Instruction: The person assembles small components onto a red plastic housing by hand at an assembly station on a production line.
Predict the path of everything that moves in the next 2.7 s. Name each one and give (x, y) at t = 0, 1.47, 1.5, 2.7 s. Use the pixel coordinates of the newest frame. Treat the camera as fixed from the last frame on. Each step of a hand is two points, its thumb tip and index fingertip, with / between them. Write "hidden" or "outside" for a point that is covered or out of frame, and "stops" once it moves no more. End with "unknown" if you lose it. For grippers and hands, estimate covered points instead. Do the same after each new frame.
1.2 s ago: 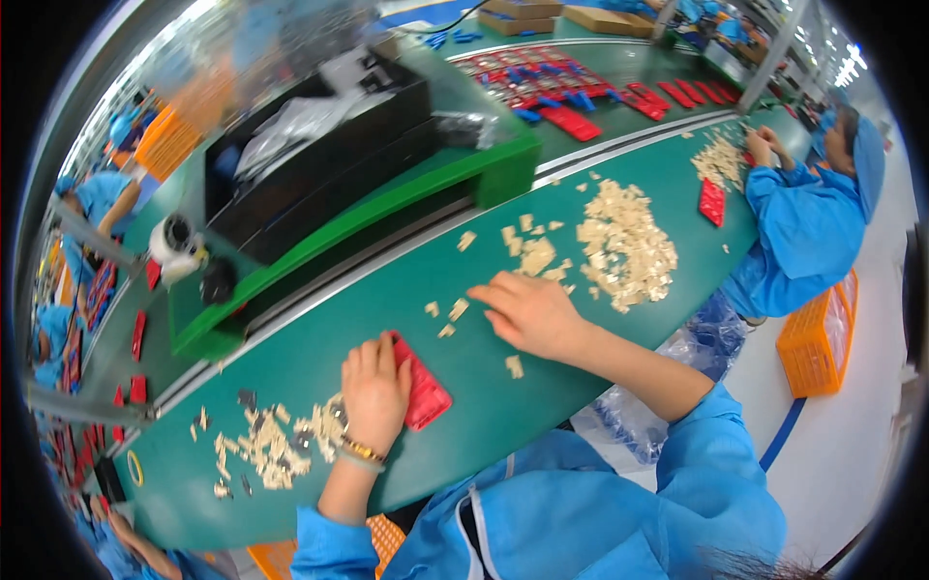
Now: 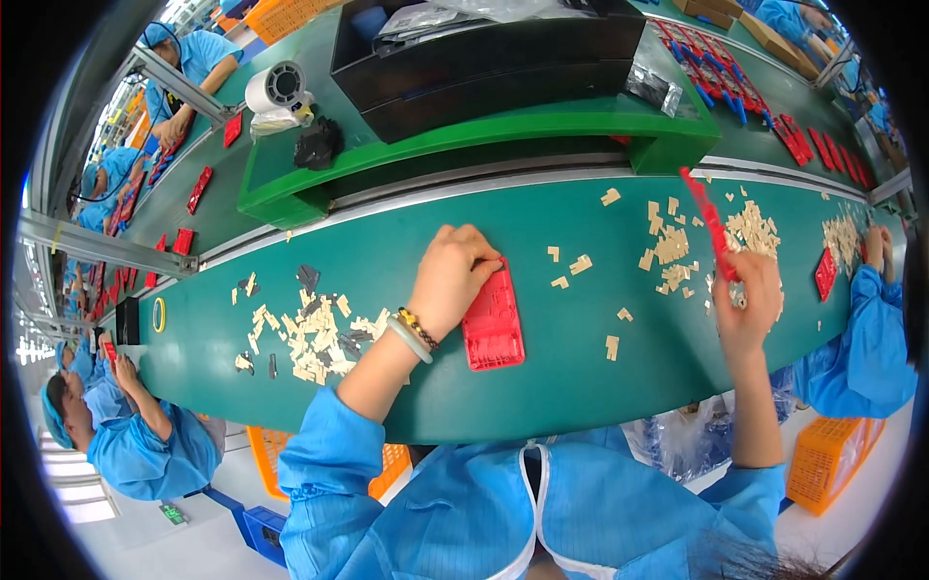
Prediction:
red plastic housing: (711, 225) (483, 330) (484, 331) (481, 354)
small beige adhesive piece: hidden (323, 300) (323, 300) (498, 330)
left hand: (494, 266)/(492, 258) (320, 311)/(313, 303) (320, 312)/(314, 304) (492, 336)/(493, 326)
right hand: (724, 274)/(728, 257) (521, 383)/(504, 361) (517, 386)/(500, 362) (513, 331)/(502, 322)

